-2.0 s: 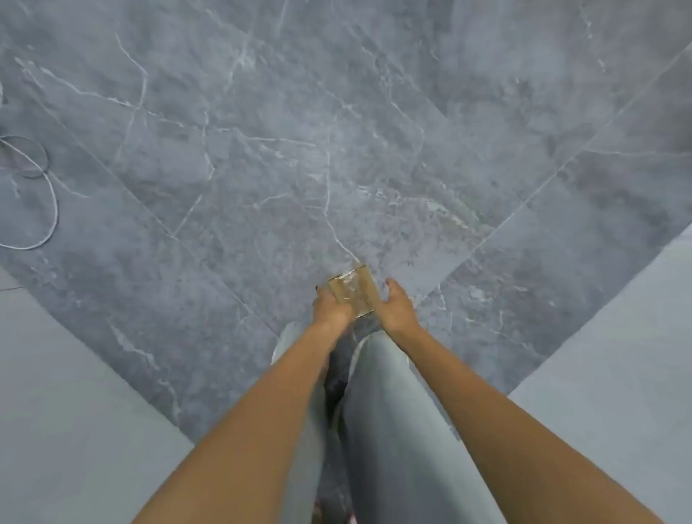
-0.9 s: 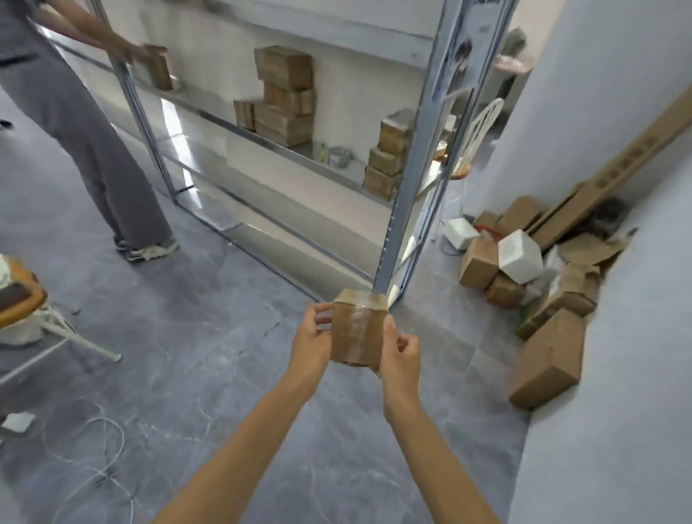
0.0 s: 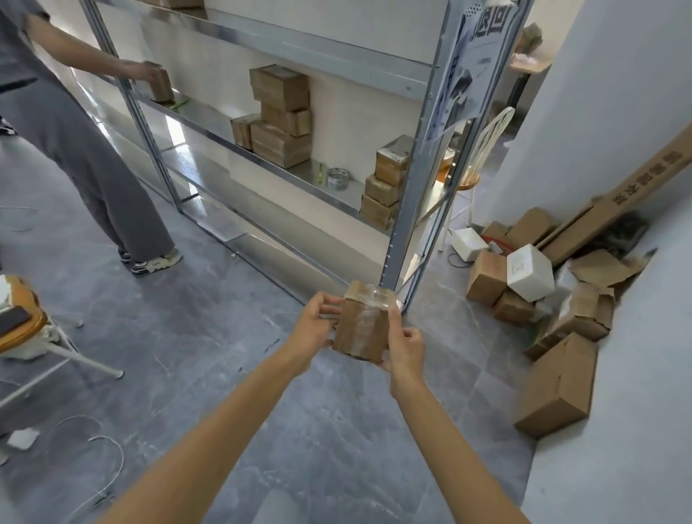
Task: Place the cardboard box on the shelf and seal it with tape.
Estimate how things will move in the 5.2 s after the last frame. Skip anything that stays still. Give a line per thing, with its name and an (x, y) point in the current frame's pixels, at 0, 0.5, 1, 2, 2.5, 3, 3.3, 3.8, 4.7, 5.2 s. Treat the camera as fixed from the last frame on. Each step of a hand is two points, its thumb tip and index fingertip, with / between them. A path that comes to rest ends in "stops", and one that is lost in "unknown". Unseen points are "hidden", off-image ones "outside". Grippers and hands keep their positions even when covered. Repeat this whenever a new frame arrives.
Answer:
small taped cardboard box: (364, 322) (321, 229) (297, 170) (307, 147) (310, 163) (309, 160) (312, 159) (308, 158) (320, 158) (317, 151)
roll of clear tape: (338, 178) (338, 178) (338, 178) (338, 178) (338, 178) (338, 178) (343, 180) (342, 177) (355, 161) (356, 167)
left hand: (327, 321)/(344, 308) (290, 244)/(305, 233) (275, 189)/(287, 180) (308, 153)/(306, 155) (311, 164)/(302, 168) (311, 160)/(309, 164) (313, 158)/(310, 163) (310, 159)/(309, 164) (319, 152)/(314, 164) (315, 166)/(322, 149)
right hand: (391, 300)/(388, 331) (348, 233)/(349, 256) (322, 179)/(321, 194) (325, 148)/(326, 159) (336, 169)/(329, 170) (343, 176)/(336, 171) (338, 184)/(340, 179) (334, 175)/(333, 178) (345, 157)/(346, 156) (345, 162)/(346, 162)

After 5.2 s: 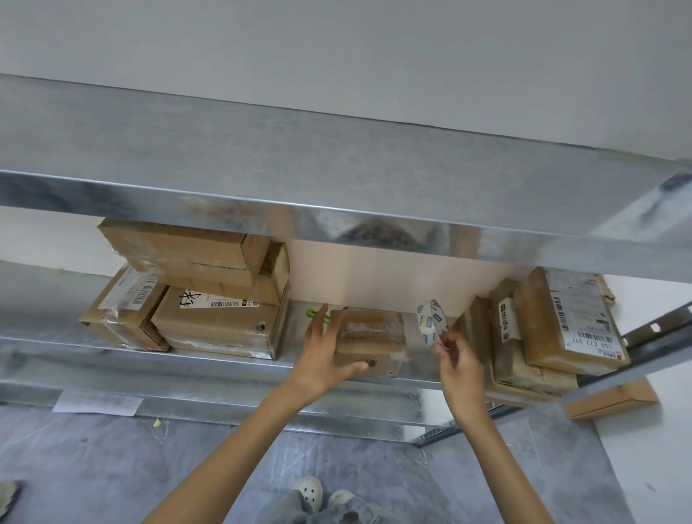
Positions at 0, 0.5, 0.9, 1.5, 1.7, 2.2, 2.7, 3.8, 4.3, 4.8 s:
small taped cardboard box: (368, 342) (380, 365) (372, 352) stops
roll of clear tape: (432, 324) (422, 339) (415, 331) (427, 310) (430, 305) (422, 317) (416, 355) (400, 399) stops
left hand: (363, 359)/(345, 309) (363, 342)/(352, 338) (351, 319)/(337, 338) (424, 312)/(421, 288) (421, 295)/(415, 287) (402, 272)/(410, 279) (409, 269)/(413, 276) (395, 314)/(395, 314) (386, 307)/(395, 314) (403, 328)/(394, 316)
right hand: (436, 343)/(435, 339) (428, 353)/(426, 354) (417, 346)/(417, 344) (434, 336)/(435, 332) (437, 327)/(439, 322) (420, 311)/(424, 338) (420, 331)/(405, 353) (399, 364)/(390, 402) stops

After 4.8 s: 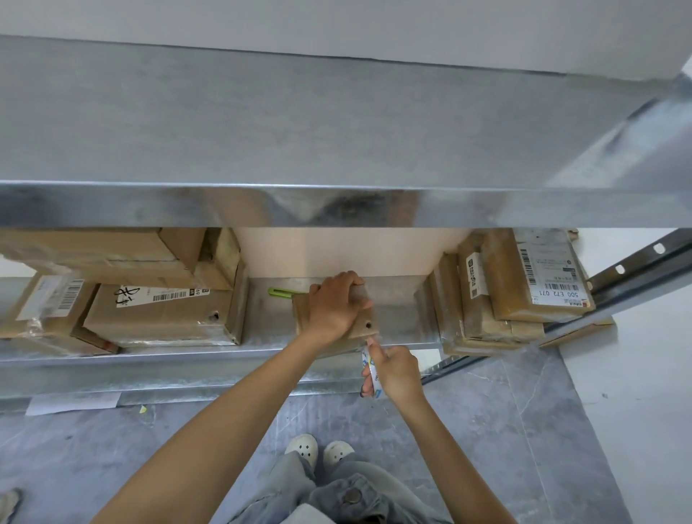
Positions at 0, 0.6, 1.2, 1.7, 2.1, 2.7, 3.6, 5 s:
small taped cardboard box: (337, 321) (340, 340) (344, 330) (341, 322) (336, 316) (338, 319) (336, 327) (336, 324)
roll of clear tape: (371, 370) (390, 360) (381, 378) (378, 365) (379, 363) (378, 360) (375, 375) (375, 387)
left hand: (370, 296)/(361, 285) (358, 337)/(354, 288) (349, 305)/(354, 291) (343, 292)/(347, 299) (383, 306)/(367, 288) (366, 293)/(361, 265) (348, 313)/(349, 280) (347, 300)/(351, 286)
right hand: (368, 337)/(362, 378) (397, 326)/(380, 364) (381, 346)/(375, 383) (374, 329)/(367, 362) (373, 326)/(366, 357) (370, 316)/(363, 349) (373, 342)/(366, 381) (371, 340)/(366, 383)

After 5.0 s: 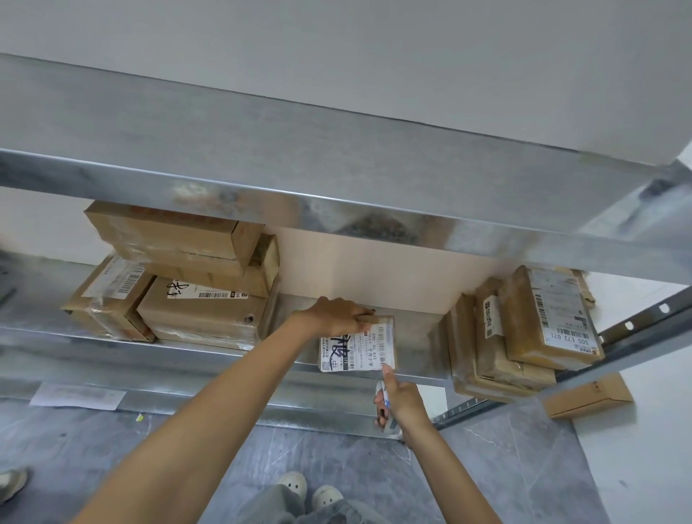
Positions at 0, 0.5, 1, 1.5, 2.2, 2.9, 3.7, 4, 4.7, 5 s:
small taped cardboard box: (357, 342) (360, 341) (360, 338) (366, 341) (361, 348) (365, 339) (362, 332) (359, 324) stops
left hand: (369, 322)/(373, 311) (391, 349)/(385, 312) (378, 308)/(380, 317) (365, 379)/(370, 314) (367, 332)/(372, 317) (381, 330)/(379, 318) (385, 314)/(373, 313) (377, 306)/(377, 308) (396, 387)/(399, 376) (386, 378)/(396, 373)
right hand: (388, 363)/(379, 403) (384, 364)/(378, 404) (385, 359)/(378, 397) (386, 361)/(381, 401) (391, 383)/(379, 423) (386, 364)/(377, 401) (382, 374)/(376, 407) (382, 374)/(376, 406) (397, 369)/(376, 395) (422, 321)/(415, 330)

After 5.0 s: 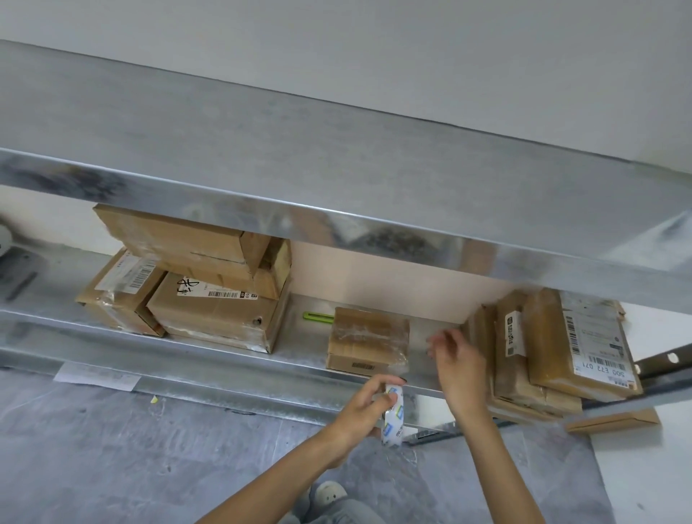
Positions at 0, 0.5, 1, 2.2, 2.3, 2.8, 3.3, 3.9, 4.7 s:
roll of clear tape: (393, 415) (390, 435) (395, 439) (375, 405) (374, 403) (378, 409) (377, 410) (375, 405) (375, 411)
green utility knife: (319, 318) (319, 318) (325, 316) (444, 343) (443, 346) (446, 358) (442, 374) (398, 346) (437, 368)
left hand: (396, 394)/(407, 388) (395, 413)/(400, 405) (401, 416)/(405, 407) (374, 382)/(392, 379) (377, 379)/(392, 377) (373, 385)/(388, 386) (374, 380)/(388, 384) (375, 373)/(389, 376) (379, 377)/(390, 386)
right hand: (437, 335)/(430, 344) (366, 312)/(363, 312) (358, 314)/(355, 321) (418, 347)/(417, 346) (417, 351)/(414, 350) (434, 368)/(426, 356) (440, 369)/(435, 336) (383, 343)/(382, 345) (405, 365)/(405, 366)

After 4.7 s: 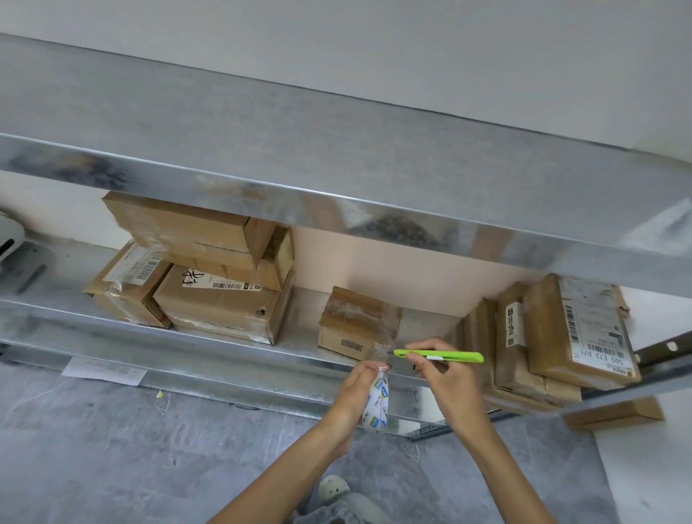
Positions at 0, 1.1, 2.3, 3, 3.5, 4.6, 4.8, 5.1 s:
roll of clear tape: (376, 400) (365, 397) (367, 410) (387, 359) (390, 355) (435, 332) stops
green utility knife: (437, 355) (381, 344) (414, 332) (411, 320) stops
left hand: (381, 367)/(392, 375) (371, 367)/(383, 372) (373, 377)/(389, 383) (398, 347)/(397, 335) (400, 357)/(393, 324) (366, 322)/(357, 307) (367, 316)/(358, 302) (369, 317)/(359, 298)
right hand: (406, 354)/(406, 354) (389, 352)/(374, 319) (434, 336)/(428, 324) (400, 341)/(395, 336) (396, 336)/(406, 332) (422, 354)/(420, 334) (386, 361)/(387, 326) (382, 366)/(392, 332)

